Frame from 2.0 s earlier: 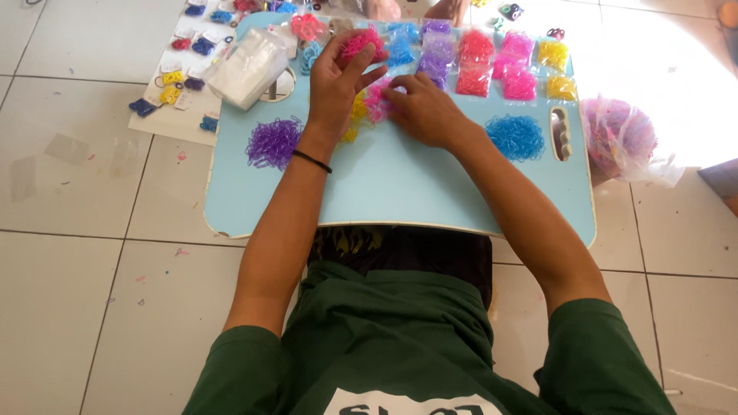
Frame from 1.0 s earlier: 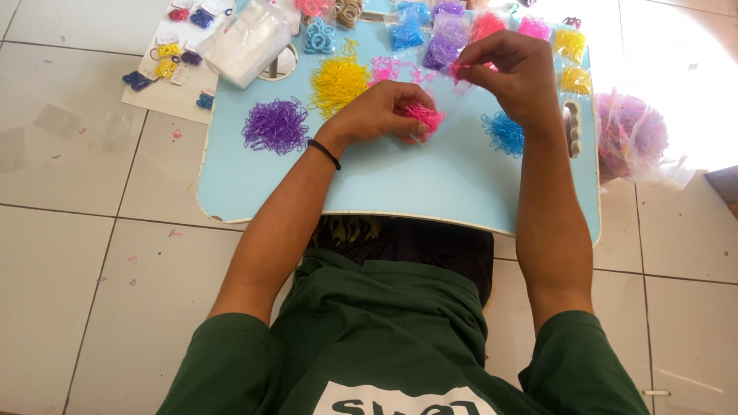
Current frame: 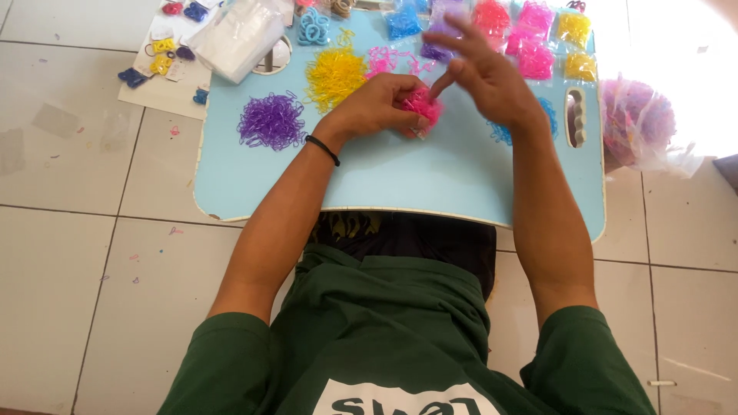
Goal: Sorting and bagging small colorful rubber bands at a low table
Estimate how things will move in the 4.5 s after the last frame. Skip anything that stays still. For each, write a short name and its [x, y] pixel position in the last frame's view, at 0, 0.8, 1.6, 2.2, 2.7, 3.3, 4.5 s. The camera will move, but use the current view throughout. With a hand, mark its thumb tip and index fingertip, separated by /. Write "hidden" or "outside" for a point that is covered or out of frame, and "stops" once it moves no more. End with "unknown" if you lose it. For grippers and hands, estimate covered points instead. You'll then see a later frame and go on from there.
small clear bag of pink rubber bands: [420, 108] [369, 22] [358, 16] [358, 14] [351, 13] [352, 11] [355, 18]
bunch of loose pink rubber bands: [394, 62] [386, 83] [411, 92] [385, 89] [380, 88] [385, 95] [404, 98]
left hand: [426, 125]/[432, 107] [384, 30]/[375, 17] [375, 22]/[367, 11] [374, 18]/[367, 8] [366, 16]/[356, 9] [369, 15]/[360, 9] [370, 20]/[362, 6]
right hand: [448, 63]/[427, 85] [383, 95]/[379, 59] [399, 85]/[399, 73] [378, 93]/[374, 48] [390, 82]/[374, 63] [392, 94]/[381, 74] [389, 96]/[386, 76]

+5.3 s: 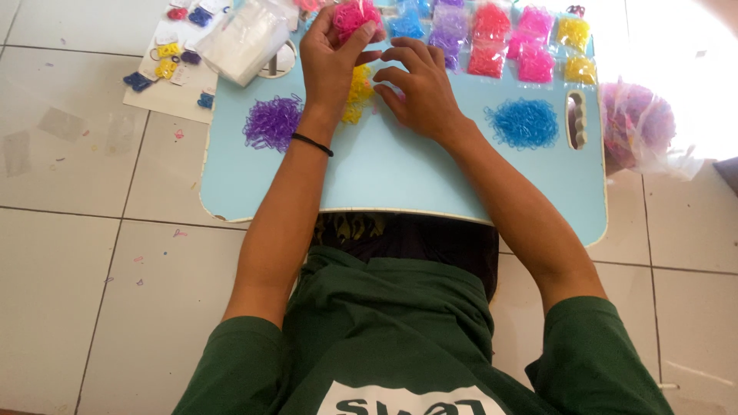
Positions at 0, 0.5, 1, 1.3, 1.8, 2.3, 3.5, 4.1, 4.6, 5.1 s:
small clear bag of pink rubber bands: [357, 18] [356, 21] [357, 21] [358, 22] [356, 23] [357, 23] [358, 24] [358, 21] [357, 23] [384, 48]
bunch of loose pink rubber bands: [400, 95] [406, 97] [411, 99] [413, 100] [413, 100] [413, 100] [413, 100] [413, 100] [413, 100] [412, 106]
left hand: [372, 24]/[363, 15] [371, 26]/[362, 15] [372, 27]/[364, 14] [373, 27]/[364, 16] [372, 27]/[364, 17] [372, 27]/[363, 16] [373, 30]/[364, 21] [372, 27]/[364, 17] [371, 30]/[364, 19] [402, 61]/[394, 45]
right hand: [377, 85]/[378, 80] [371, 77]/[375, 77] [402, 83]/[406, 82] [401, 109]/[374, 109] [415, 102]/[410, 106] [411, 113]/[400, 120] [424, 77]/[404, 62] [428, 78]/[411, 75] [433, 79]/[414, 69] [429, 93]/[421, 86]

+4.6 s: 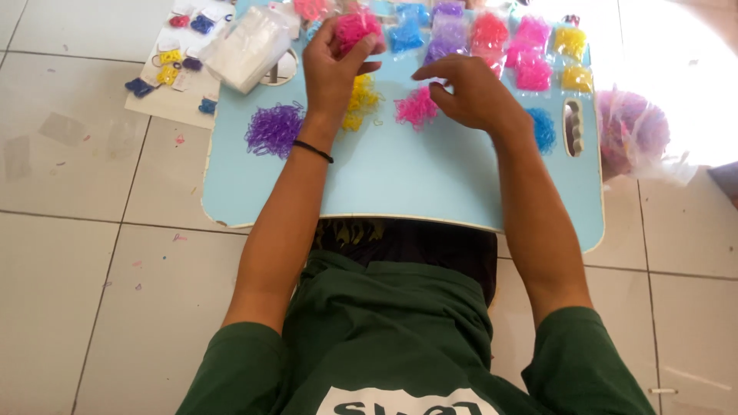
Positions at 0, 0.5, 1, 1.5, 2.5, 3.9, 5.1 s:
small clear bag of pink rubber bands: [359, 31] [385, 55] [409, 88] [413, 90] [411, 104] [418, 110] [374, 41]
left hand: [373, 38]/[365, 27] [403, 68]/[396, 53] [421, 107]/[416, 90] [421, 109]/[419, 91] [422, 104]/[424, 98] [421, 118]/[430, 96] [377, 40]/[380, 40]
right hand: [433, 86]/[415, 76] [429, 99]/[421, 93] [466, 22]/[472, 13] [426, 56]/[422, 70] [414, 83]/[414, 74] [419, 87]/[417, 94] [427, 94]/[411, 93]

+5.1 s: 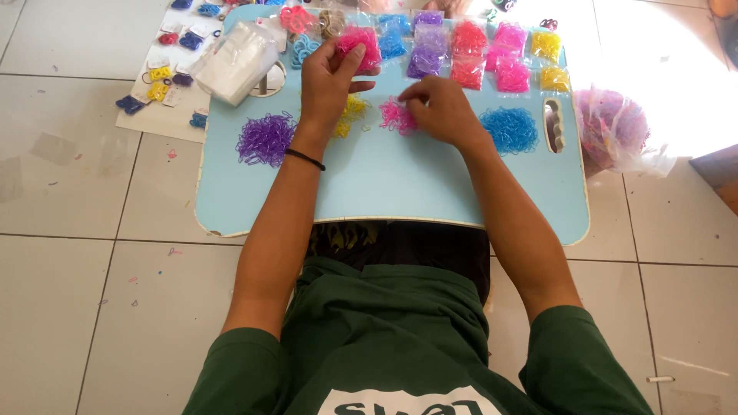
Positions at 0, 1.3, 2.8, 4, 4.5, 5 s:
small clear bag of pink rubber bands: [360, 50] [386, 77] [401, 101] [389, 70] [386, 69] [379, 59]
bunch of loose pink rubber bands: [399, 115] [409, 131] [409, 131] [401, 129] stops
left hand: [362, 48]/[366, 48] [393, 80]/[394, 76] [406, 102]/[407, 99] [395, 75]/[395, 64] [391, 72]/[391, 68] [387, 61]/[385, 58]
right hand: [414, 98]/[398, 98] [429, 79]/[424, 69] [401, 64]/[390, 44] [409, 142]/[421, 108] [409, 114]/[385, 101] [430, 118]/[404, 118]

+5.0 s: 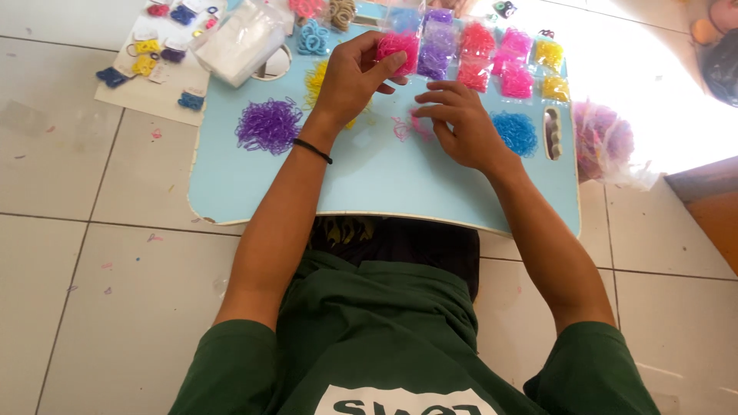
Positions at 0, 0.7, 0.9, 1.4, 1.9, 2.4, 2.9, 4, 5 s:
small clear bag of pink rubber bands: [397, 53] [392, 50] [397, 51] [396, 58] [401, 62] [418, 95] stops
bunch of loose pink rubber bands: [412, 127] [403, 127] [411, 135] [429, 151] [445, 165] [455, 156] [455, 156] [472, 84] hidden
left hand: [405, 55]/[403, 52] [401, 53]/[398, 48] [405, 55]/[402, 50] [402, 61]/[401, 57] [406, 66]/[401, 63] [424, 102]/[418, 103] [421, 104]/[415, 104] [420, 108]/[417, 109] [419, 105]/[406, 107]
right hand: [439, 117]/[413, 115] [435, 130]/[408, 110] [416, 134]/[398, 115] [445, 153]/[415, 145] [456, 160]/[447, 155] [462, 50]/[457, 46] [473, 36]/[469, 31] [473, 77]/[472, 76] [463, 174]/[448, 161]

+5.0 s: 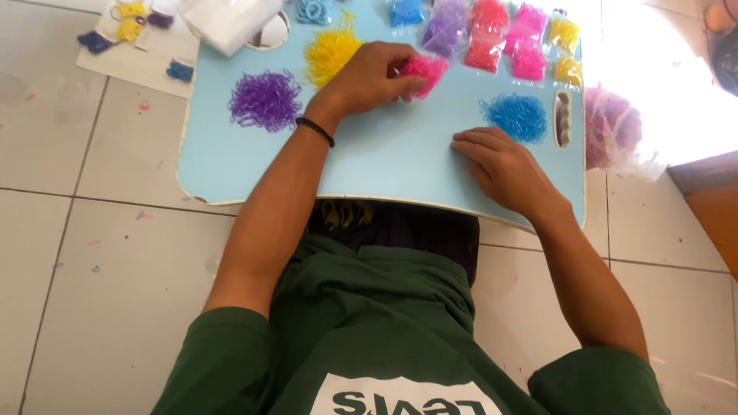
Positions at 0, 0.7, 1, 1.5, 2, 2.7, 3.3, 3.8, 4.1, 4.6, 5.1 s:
small clear bag of pink rubber bands: [422, 75] [424, 78] [430, 88] [427, 91] [424, 66] [423, 100] [426, 97] [429, 98] [428, 94] [425, 99] [423, 102]
left hand: [426, 83]/[413, 83] [426, 87]/[417, 88] [429, 98]/[421, 97] [431, 98]/[433, 92] [433, 73]/[435, 67] [427, 68]/[423, 71] [425, 65]/[423, 66] [412, 70]/[426, 75] [415, 73]/[430, 71] [426, 72]/[421, 77] [424, 77]/[420, 81]
right hand: [468, 159]/[454, 144] [484, 129]/[482, 108] [470, 50]/[477, 41] [439, 68]/[437, 85] [439, 62]/[445, 49] [426, 83]/[426, 87] [440, 69]/[438, 65] [458, 67]/[444, 58] [440, 74]/[438, 78] [440, 76]/[434, 81] [437, 82]/[433, 85]

